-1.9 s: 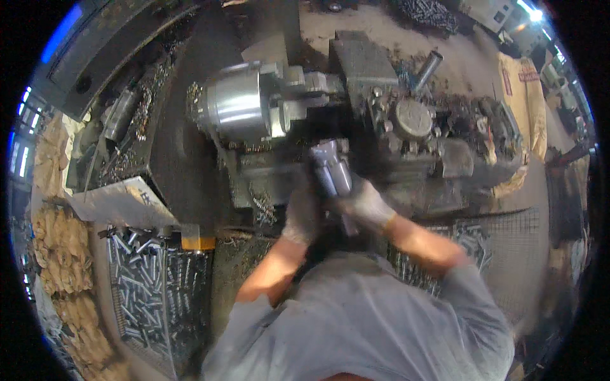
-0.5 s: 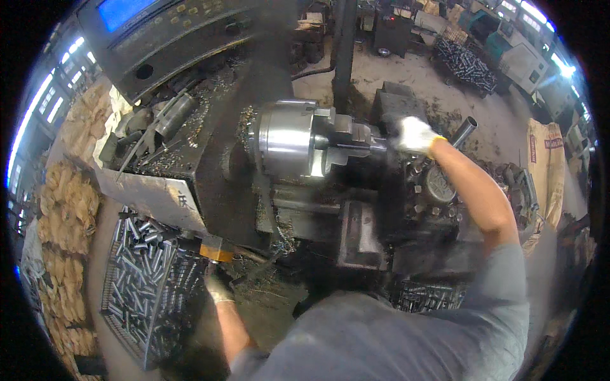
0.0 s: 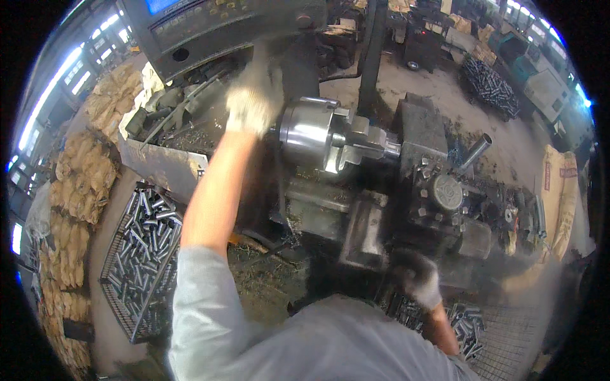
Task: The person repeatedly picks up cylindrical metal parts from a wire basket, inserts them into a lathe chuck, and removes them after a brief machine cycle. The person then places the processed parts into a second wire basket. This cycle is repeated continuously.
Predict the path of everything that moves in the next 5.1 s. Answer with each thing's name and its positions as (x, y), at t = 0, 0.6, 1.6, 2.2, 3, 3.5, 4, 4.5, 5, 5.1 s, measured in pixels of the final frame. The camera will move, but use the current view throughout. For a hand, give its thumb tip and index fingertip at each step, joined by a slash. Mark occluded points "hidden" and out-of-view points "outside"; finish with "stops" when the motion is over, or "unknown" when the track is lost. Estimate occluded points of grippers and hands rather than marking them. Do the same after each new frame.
left hand: (278, 71)/(257, 43) (277, 338)/(271, 330) outside outside outside outside outside outside outside outside
right hand: (398, 272)/(397, 257) (321, 303)/(313, 296) outside unknown

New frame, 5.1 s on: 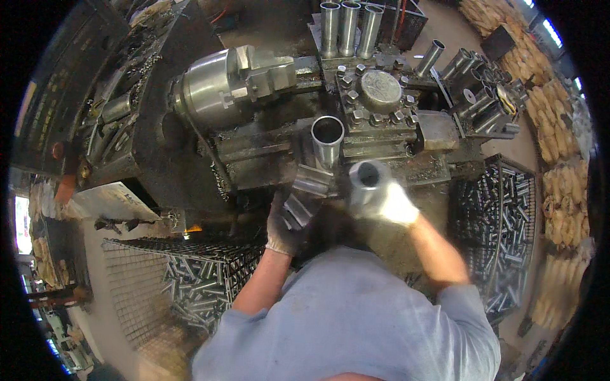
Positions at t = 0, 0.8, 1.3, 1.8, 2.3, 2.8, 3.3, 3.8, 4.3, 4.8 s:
flared steel tube: (365, 188) (393, 162) (393, 162) (393, 162) (393, 162) (393, 162) (393, 162) (393, 162) (389, 161) (298, 338)
flared steel tube: (327, 142) (277, 189) (291, 159) (318, 50) (313, 72) (306, 67) (305, 67) (305, 67) (305, 67) hidden
steel half sleeve: (313, 181) (313, 181) (296, 158) (326, 49) hidden hidden hidden hidden hidden hidden
steel half sleeve: (298, 211) (277, 199) (288, 165) hidden hidden hidden hidden hidden hidden hidden
left hand: (276, 191)/(297, 186) (268, 169)/(285, 169) (263, 156)/(286, 145) (285, 149)/(279, 140) (196, 238)/(204, 236) (185, 238)/(191, 235) (112, 149)/(96, 140) (135, 156)/(117, 148) (320, 278)/(311, 274) (321, 349)/(316, 347)
right hand: (358, 201)/(357, 186) (320, 207)/(318, 201) (291, 188)/(305, 169) (344, 50)/(328, 37) (330, 86)/(335, 77) (318, 75)/(309, 58) (426, 84)/(423, 75) (436, 176)/(436, 154) (384, 170)/(386, 156) (309, 333)/(298, 327)

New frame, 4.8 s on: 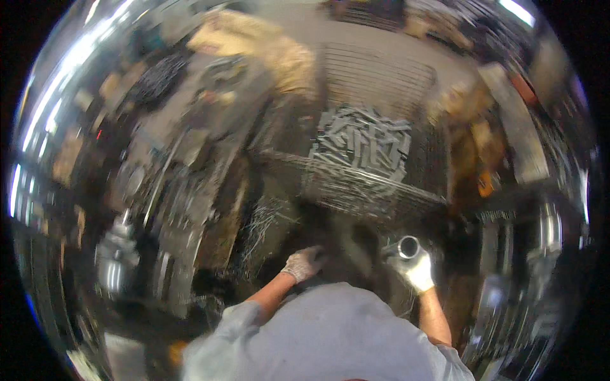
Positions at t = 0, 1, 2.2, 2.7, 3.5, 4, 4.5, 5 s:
flared steel tube: hidden (125, 211) (125, 211) (129, 210) (120, 220) (202, 224) hidden hidden
flared steel tube: (400, 250) (180, 195) (182, 194) (182, 194) (182, 194) (182, 194) (183, 192) (168, 274)
steel half sleeve: hidden hidden hidden hidden (135, 219) (179, 234) (179, 234) (167, 234)
steel half sleeve: hidden hidden hidden hidden hidden (186, 252) (193, 254) (175, 282)
left hand: (325, 258)/(321, 251) (196, 355)/(203, 363) (229, 311)/(233, 310) (236, 300)/(239, 299) (153, 251)/(150, 244) (171, 252)/(175, 242) (174, 251)/(183, 243) (154, 274)/(161, 263)
right hand: (390, 259)/(397, 250) (191, 205)/(183, 193) (119, 150)/(120, 151) (142, 205)/(134, 203) (141, 214)/(121, 198) (234, 224)/(236, 211) (195, 205)/(189, 194) (174, 241)/(172, 231)

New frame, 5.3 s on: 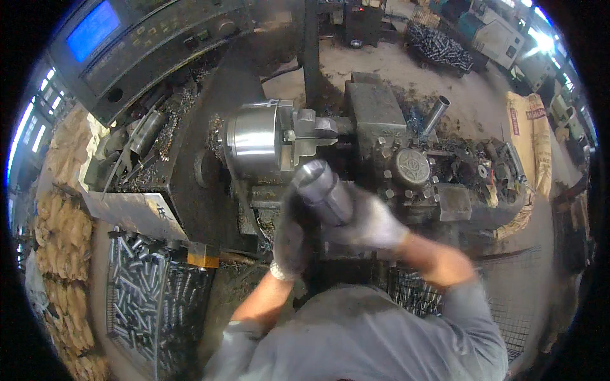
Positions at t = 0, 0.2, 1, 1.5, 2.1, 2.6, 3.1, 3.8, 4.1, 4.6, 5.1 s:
flared steel tube: (322, 192) (353, 120) (338, 130) (345, 137) (345, 137) hidden hidden hidden hidden hidden hidden
steel half sleeve: (334, 202) (360, 120) hidden hidden hidden hidden hidden hidden hidden hidden hidden
left hand: (306, 212)/(310, 188) (290, 228)/(289, 215) (196, 273)/(206, 272) (192, 262)/(177, 261) (230, 94)/(207, 67) outside outside (216, 374)/(217, 374) (154, 330)/(150, 329) (160, 327)/(156, 325) (139, 351)/(130, 349)
right hand: (325, 228)/(336, 187) (377, 145)/(367, 109) (346, 148)/(340, 134) (412, 147)/(407, 129) (363, 274)/(356, 259) (287, 330)/(281, 327) (263, 356)/(259, 349) (169, 306)/(168, 302) (166, 265)/(166, 262) (170, 255)/(171, 253) (137, 346)/(134, 349)

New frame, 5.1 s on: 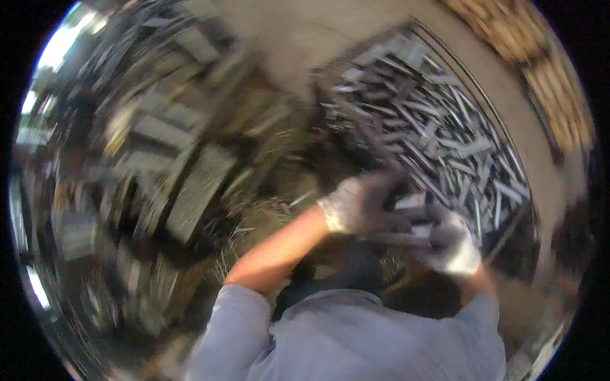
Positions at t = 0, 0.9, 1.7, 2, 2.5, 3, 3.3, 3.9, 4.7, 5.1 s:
flared steel tube: hidden (91, 266) (91, 266) (91, 266) (95, 256) (82, 304) (137, 312) (127, 315) (122, 306) (122, 306)
flared steel tube: (408, 205) (122, 298) (116, 301) stops
flared steel tube: (400, 237) (121, 301) (120, 307) (120, 307) (120, 307) (120, 307) (120, 307) (120, 307) (145, 329) (126, 319)
steel half sleeve: hidden hidden hidden hidden hidden (83, 295) hidden hidden (140, 295) (130, 313)
steel half sleeve: hidden hidden hidden hidden hidden hidden hidden (132, 311) (152, 328) (132, 317)
steel lathe chuck: hidden (92, 298) (94, 285) stops
left hand: (395, 222)/(400, 168) (134, 290)/(125, 286) (97, 289)/(80, 278) (88, 285)/(74, 274) (89, 289)/(75, 286) (96, 300)/(85, 295) (139, 308)/(142, 299) (145, 309)/(127, 300) (138, 324)/(137, 313) (124, 314)/(125, 299)
right hand: (414, 252)/(410, 234) (133, 309)/(126, 300) (86, 275)/(88, 273) (67, 261)/(61, 252) (103, 255)/(104, 245) (93, 299)/(76, 289) (153, 325)/(148, 301) (144, 319)/(131, 298) (148, 301)/(144, 295) (133, 333)/(129, 312)

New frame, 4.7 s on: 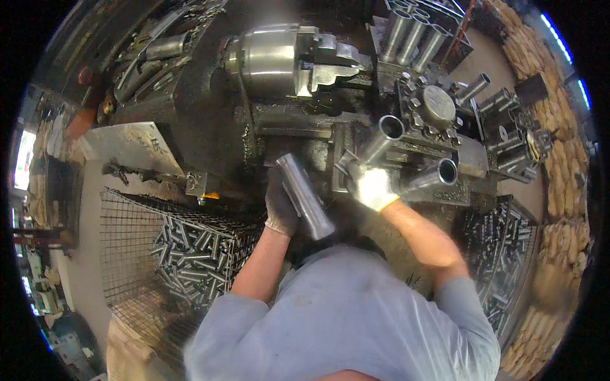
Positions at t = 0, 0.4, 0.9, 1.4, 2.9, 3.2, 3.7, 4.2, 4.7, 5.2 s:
flared steel tube: (429, 178) (429, 178) (429, 178) (429, 178) (429, 178) (429, 178) (429, 178) (427, 185) (282, 357) outside
flared steel tube: (305, 196) (335, 164) (409, 43) (361, 72) (362, 65) (362, 65) (362, 65) (362, 65) hidden hidden
steel half sleeve: (347, 163) (336, 163) (417, 45) hidden hidden hidden hidden hidden hidden hidden
steel half sleeve: (293, 200) (325, 167) hidden hidden hidden hidden hidden hidden hidden hidden
left hand: (266, 170)/(295, 163) (298, 144)/(315, 136) (360, 105)/(352, 99) (245, 193)/(245, 189) (143, 49)/(118, 42) (159, 65)/(129, 52) (138, 34)/(111, 31) (303, 281)/(295, 280) (307, 352)/(305, 350) (365, 375)/(367, 371)
right hand: (350, 180)/(352, 169) (328, 191)/(336, 161) (429, 63)/(423, 37) (374, 88)/(367, 70) (462, 207)/(463, 199) (452, 192)/(450, 185) (447, 223)/(447, 212) (418, 193)/(423, 170) (296, 337)/(292, 327) outside

